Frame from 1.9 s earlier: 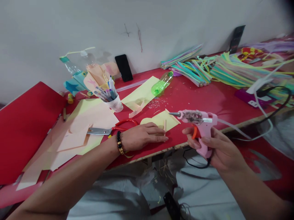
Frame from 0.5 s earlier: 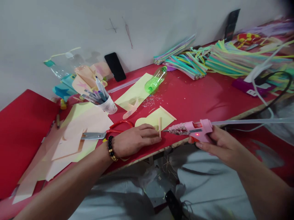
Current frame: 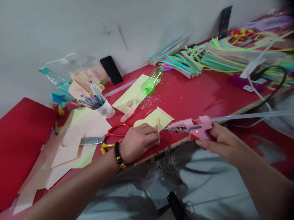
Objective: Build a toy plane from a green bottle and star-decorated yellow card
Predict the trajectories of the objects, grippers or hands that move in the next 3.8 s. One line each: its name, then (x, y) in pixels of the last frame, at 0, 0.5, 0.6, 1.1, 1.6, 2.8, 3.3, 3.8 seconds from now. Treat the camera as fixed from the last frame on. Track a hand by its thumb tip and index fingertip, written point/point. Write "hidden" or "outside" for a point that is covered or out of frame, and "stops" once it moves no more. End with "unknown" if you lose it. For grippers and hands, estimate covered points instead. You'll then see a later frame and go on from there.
pink hot glue gun: (195, 127) (193, 129) (192, 130) (188, 131) (185, 130) (196, 125) (203, 117) (204, 112)
right hand: (196, 138)/(191, 130) (194, 141)/(189, 134) (192, 141)/(187, 135) (188, 141)/(188, 140) (188, 139)/(191, 140) (196, 136)/(192, 129) (197, 126)/(199, 124) (200, 119)/(204, 125)

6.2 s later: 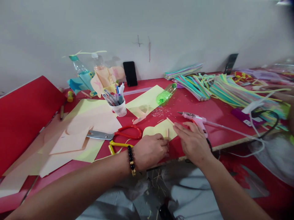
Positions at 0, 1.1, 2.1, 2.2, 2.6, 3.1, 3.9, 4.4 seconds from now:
yellow card wing: (167, 126) (167, 126) (182, 114) (181, 123) (159, 153) (155, 143) (151, 123) (147, 131)
yellow card wing: (155, 133) (155, 133) (155, 133) (155, 133) hidden hidden (156, 148) (166, 155)
right hand: (182, 137)/(172, 128) (178, 125)/(177, 129) (194, 119)/(194, 118) (193, 123)/(193, 123) (171, 142)/(170, 143) (167, 136)/(165, 136) (167, 142)/(168, 138) (171, 138)/(173, 140)

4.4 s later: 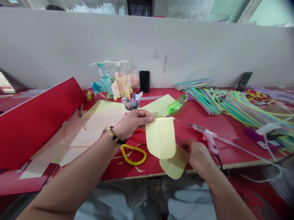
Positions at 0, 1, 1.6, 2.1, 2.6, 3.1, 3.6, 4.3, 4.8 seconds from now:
yellow card wing: (161, 137) (161, 151) (163, 148) (163, 143) stops
yellow card wing: (175, 164) (186, 152) (186, 157) (184, 136) stops
white marker pen with blue end: (139, 97) (139, 97) (139, 97) (139, 97) (139, 97) (137, 98) (135, 80) (195, 161) (187, 140)
left hand: (156, 119)/(153, 121) (160, 135)/(159, 136) (160, 137)/(157, 132) (115, 121)/(115, 123) (94, 127)/(95, 128) (136, 103)/(132, 99) (141, 78)/(139, 81) (167, 176)/(167, 155) (168, 185)/(171, 157)
right hand: (181, 148)/(181, 151) (193, 141)/(190, 143) (176, 143)/(172, 139) (172, 154)/(166, 145) (166, 158)/(161, 155) (160, 166)/(156, 166) (178, 160)/(177, 153) (188, 156)/(183, 148) (180, 137)/(177, 136)

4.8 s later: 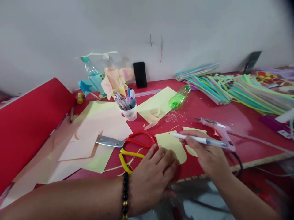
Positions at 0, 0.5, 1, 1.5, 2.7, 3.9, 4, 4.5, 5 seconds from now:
white marker pen with blue end: (198, 140) (199, 148) (195, 148) (197, 151) (195, 149) (191, 156) (190, 156) (205, 152) (208, 151)
left hand: (181, 198)/(180, 162) (179, 195)/(178, 162) (179, 194)/(179, 163) (179, 193)/(180, 165) (179, 193)/(180, 169) stops
right hand: (189, 138)/(185, 136) (180, 141)/(180, 142) (177, 141)/(178, 142) (179, 146)/(179, 150) (178, 142)/(178, 144) (174, 150)/(172, 151) (174, 150)/(172, 151) (186, 142)/(187, 146) (188, 142)/(189, 146)

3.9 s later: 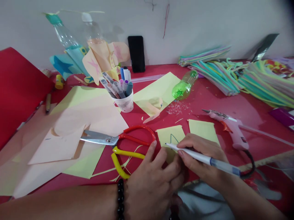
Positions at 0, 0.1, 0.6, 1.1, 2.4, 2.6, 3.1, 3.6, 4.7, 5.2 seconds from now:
white marker pen with blue end: (203, 159) (202, 158) (220, 153) (223, 152) (216, 169) (217, 167) (212, 160) (214, 168) (201, 159) (221, 161)
left hand: (186, 198)/(188, 170) (185, 198)/(188, 170) (187, 200)/(185, 171) (186, 200)/(186, 170) (182, 190)/(187, 173) (181, 188)/(187, 172) (184, 195)/(185, 172) (182, 191)/(187, 173) (180, 187)/(187, 169) (181, 191)/(186, 171)
right hand: (181, 150)/(179, 152) (181, 150)/(179, 152) (195, 140)/(196, 145) (197, 139)/(199, 145) (187, 156)/(189, 164) (188, 155)/(190, 162) (186, 148)/(185, 152) (186, 157)/(187, 164) (180, 152)/(177, 152) (192, 152)/(193, 158)

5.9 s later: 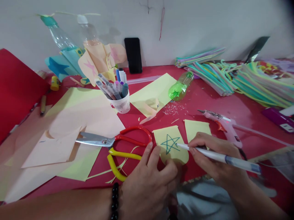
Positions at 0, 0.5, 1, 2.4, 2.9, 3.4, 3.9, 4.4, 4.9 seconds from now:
white marker pen with blue end: (219, 157) (215, 153) (224, 161) (230, 157) (205, 150) (200, 148) stops
left hand: (178, 197)/(180, 171) (177, 194)/(181, 170) (176, 191)/(178, 171) (178, 195)/(182, 170) (180, 199)/(181, 172) (179, 196)/(178, 172) (181, 199)/(179, 172) stops
right hand: (192, 149)/(193, 153) (188, 146)/(188, 151) (194, 153)/(196, 158) (194, 148)/(196, 151) (185, 143)/(183, 142) (181, 141)/(179, 140) (182, 140)/(181, 140) (183, 141)/(181, 142) (183, 143)/(181, 142)

